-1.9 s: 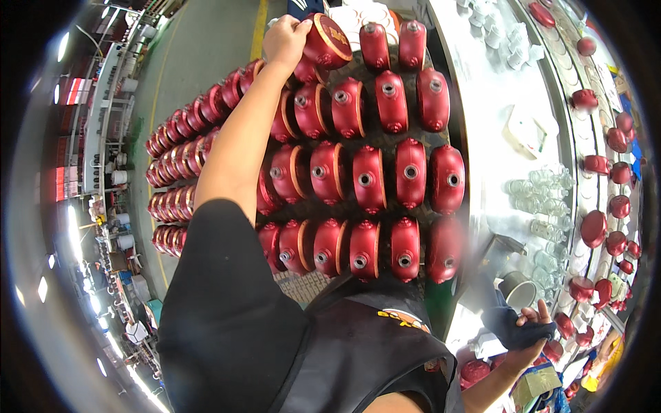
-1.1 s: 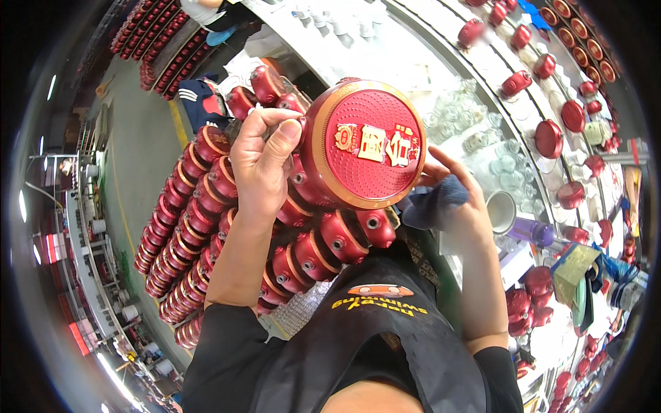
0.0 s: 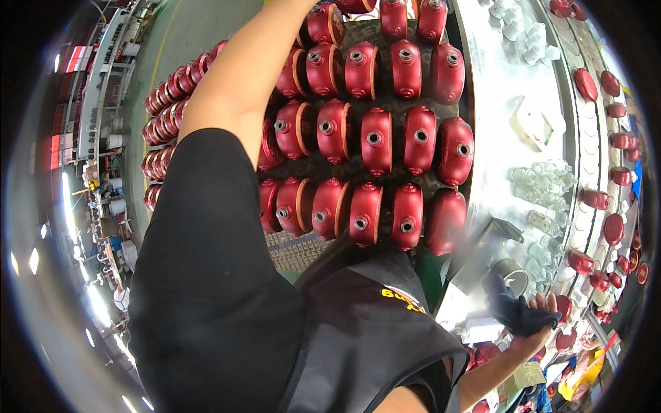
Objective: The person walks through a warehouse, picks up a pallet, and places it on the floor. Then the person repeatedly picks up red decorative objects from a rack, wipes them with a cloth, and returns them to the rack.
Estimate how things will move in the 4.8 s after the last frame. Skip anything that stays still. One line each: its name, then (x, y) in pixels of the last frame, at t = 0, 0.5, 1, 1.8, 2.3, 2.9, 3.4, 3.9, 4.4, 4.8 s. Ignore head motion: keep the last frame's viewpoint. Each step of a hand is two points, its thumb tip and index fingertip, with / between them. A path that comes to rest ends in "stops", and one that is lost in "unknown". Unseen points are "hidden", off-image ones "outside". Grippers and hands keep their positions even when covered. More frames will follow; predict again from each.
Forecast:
round red bottle with gold rim: (354, 4) (355, 23) (358, 18) stops
round red bottle with gold rim: (360, 70) (360, 70) (361, 70) (363, 72) (357, 64) (487, 137) (534, 268) (524, 287) (522, 285) (401, 92)
dark blue cloth: (522, 313) (513, 310) (508, 306) (508, 299) (511, 306) (524, 301) (514, 292) (514, 300) (519, 292) (519, 307)
small white rag: hidden hidden (343, 35) (258, 27) (308, 23) (363, 19) (547, 215) (530, 241) (529, 237) hidden
left hand: outside outside (369, 58)/(355, 51) (300, 49)/(299, 44) (348, 44)/(336, 40) (411, 78)/(411, 62) (532, 262)/(541, 242) (524, 280)/(529, 263) (523, 273)/(527, 255) (377, 19)/(359, 17)
right hand: (556, 318)/(552, 296) (548, 314)/(541, 296) (546, 312)/(539, 292) (546, 312)/(538, 287) (547, 317)/(543, 292) (549, 319)/(549, 271) (518, 290)/(534, 251) (520, 291)/(525, 268) (539, 288)/(524, 261) (552, 315)/(543, 281)

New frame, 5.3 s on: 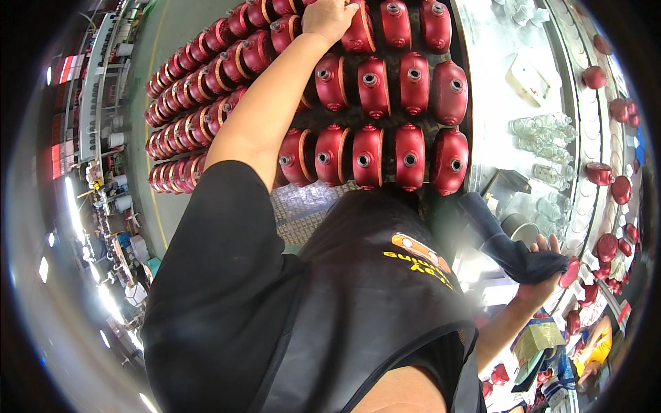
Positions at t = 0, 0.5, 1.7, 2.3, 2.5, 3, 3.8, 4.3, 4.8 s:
round red bottle with gold rim: (356, 28) (362, 32) (380, 34) (380, 34) (380, 34) (380, 34) hidden hidden hidden
round red bottle with gold rim: (373, 87) (373, 87) (472, 183) (462, 226) (461, 228) (458, 221) (376, 70) (370, 86) (369, 89)
dark blue cloth: (522, 258) (519, 264) (494, 249) (485, 253) (481, 264) (491, 253) (502, 258) (503, 257) (496, 261)
small white rag: hidden hidden (407, 90) (443, 171) (442, 167) (433, 165) (261, 8) (342, 48) (338, 67)
left hand: (356, 6)/(343, 5) (365, 25)/(358, 19) (423, 151)/(425, 122) (446, 223)/(453, 195) (444, 215)/(453, 190) (435, 210)/(441, 188) (329, 43)/(322, 28) (370, 71)/(363, 65) (369, 89)/(363, 78)
right hand: (563, 270)/(552, 236) (557, 277)/(548, 244) (498, 257)/(506, 207) (488, 246)/(491, 221) (484, 264)/(490, 225) (497, 242)/(492, 218) (547, 262)/(530, 227) (548, 266)/(533, 230) (536, 273)/(523, 236)

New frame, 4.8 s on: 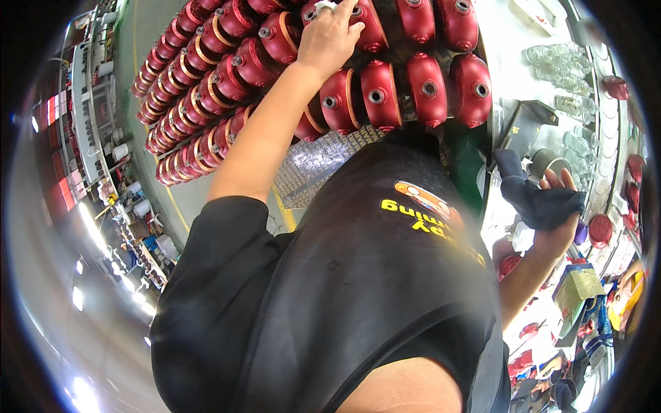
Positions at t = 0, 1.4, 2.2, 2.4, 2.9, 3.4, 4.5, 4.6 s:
round red bottle with gold rim: (381, 95) (406, 186) (381, 99) stops
round red bottle with gold rim: (340, 101) (340, 101) (340, 101) (340, 101) (337, 110) (313, 151) (349, 176) (349, 176)
dark blue cloth: (537, 200) (450, 211) (475, 224) (476, 223) (474, 223) (429, 204) (412, 188) (413, 188)
small white rag: (324, 6) (338, 171) (345, 72) (355, 71) (307, 87) (234, 144) (260, 143) (261, 141)
left hand: (365, 22)/(356, 12) (371, 219)/(365, 189) (380, 99)/(370, 91) (386, 94)/(378, 87) (342, 102)/(330, 91) (276, 154)/(271, 145) (294, 168)/(293, 154) (295, 167)/(295, 153)
right hand: (581, 212)/(561, 171) (452, 198)/(439, 172) (495, 211)/(472, 189) (499, 210)/(476, 191) (497, 212)/(474, 190) (427, 199)/(415, 172) (413, 176)/(398, 157) (414, 178)/(399, 157)

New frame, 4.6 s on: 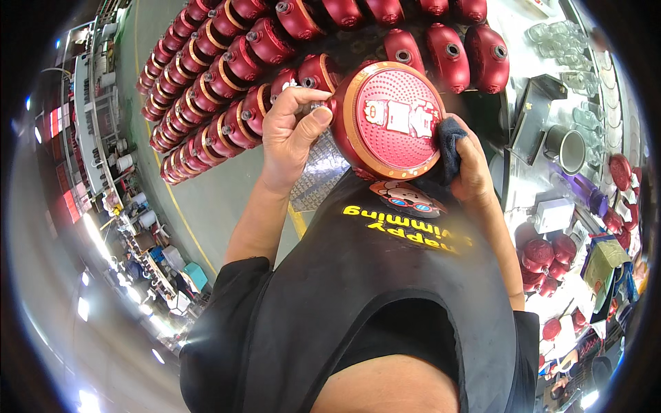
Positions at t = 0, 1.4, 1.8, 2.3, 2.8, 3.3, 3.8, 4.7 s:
round red bottle with gold rim: (389, 121) (423, 126) (423, 135) (433, 160) (428, 170) (347, 76) (361, 70) (358, 70)
round red bottle with gold rim: (317, 74) (317, 74) (317, 74) (317, 74) (317, 74) (317, 74) (317, 74) (259, 114)
dark blue cloth: (449, 148) (464, 145) (473, 153) (482, 143) (478, 145) (490, 168) (477, 167) (415, 153)
small white rag: (290, 85) (345, 94) (345, 90) (379, 107) (372, 115) (294, 54) (333, 53) (197, 136)
left hand: (328, 112)/(327, 99) (393, 141)/(384, 111) (390, 143)/(383, 113) (410, 169)/(412, 141) (401, 173)/(402, 147) (341, 74)/(332, 65) (364, 69)/(354, 60) (234, 140)/(226, 130)
right hand: (449, 136)/(431, 116) (468, 144)/(441, 114) (478, 147)/(439, 114) (467, 148)/(452, 100) (478, 144)/(450, 123) (497, 156)/(478, 132) (484, 158)/(468, 136) (421, 158)/(391, 131)

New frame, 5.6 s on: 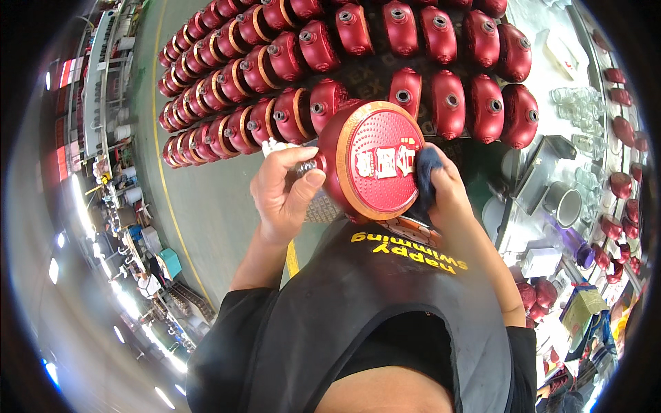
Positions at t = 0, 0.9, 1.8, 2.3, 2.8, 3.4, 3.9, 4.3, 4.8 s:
round red bottle with gold rim: (372, 160) (341, 118) (339, 107) stops
round red bottle with gold rim: (328, 103) hidden (328, 110) (290, 142) (350, 184) (342, 153) (343, 153) (349, 153) (303, 156)
dark blue cloth: (427, 176) (444, 195) (437, 190) (408, 188) (403, 168) (404, 187) (406, 187) (404, 177) (393, 193)
small white rag: (275, 147) (320, 93) (300, 100) (220, 147) (257, 137) (252, 139) (247, 139) (243, 140) (235, 150)
left hand: (322, 172)/(309, 152) (354, 112)/(346, 106) (329, 109)/(318, 104) (257, 149)/(252, 144) (308, 169)/(299, 149) (280, 125)/(282, 128) (272, 132)/(279, 129) (290, 150)/(286, 146) (284, 150)/(271, 150)
right hand: (424, 167)/(409, 145) (450, 180)/(431, 166) (445, 175)/(427, 164) (409, 179)/(392, 150) (392, 150)/(360, 150) (404, 153)/(381, 152) (406, 152)/(379, 154) (395, 160)/(375, 150) (398, 200)/(374, 162)

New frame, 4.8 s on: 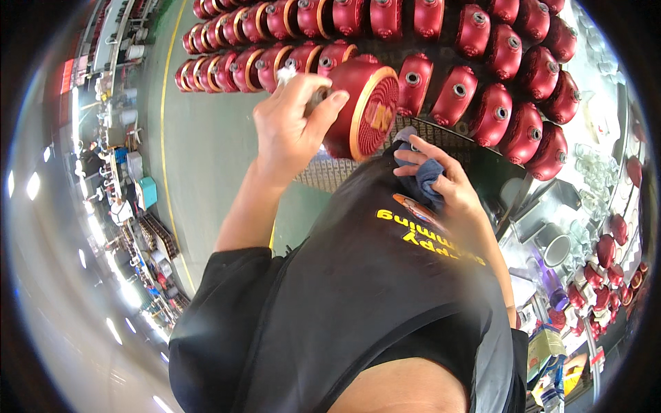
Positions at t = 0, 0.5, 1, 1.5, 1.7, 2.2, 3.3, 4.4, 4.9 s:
round red bottle with gold rim: (356, 107) (367, 78) stops
round red bottle with gold rim: (386, 15) (386, 15) (386, 15) (386, 15) (387, 14) outside (471, 115) (427, 32) outside
dark blue cloth: (426, 176) (442, 188) (444, 178) (448, 172) (449, 173) (455, 154) (481, 184) (476, 187) (474, 194)
small white rag: (286, 74) (333, 57) (343, 61) outside outside outside hidden outside hidden
left hand: (342, 93)/(326, 88) (370, 70)/(356, 69) (375, 75)/(360, 69) (392, 8)/outside (389, 7)/outside outside (462, 35)/(457, 41) outside outside
right hand: (431, 184)/(413, 140) (445, 188)/(428, 150) (449, 177)/(433, 148) (456, 179)/(442, 148) (455, 181)/(440, 146) (460, 153)/(476, 92) (498, 167)/(488, 129) (512, 175)/(470, 135) (506, 183)/(471, 154)

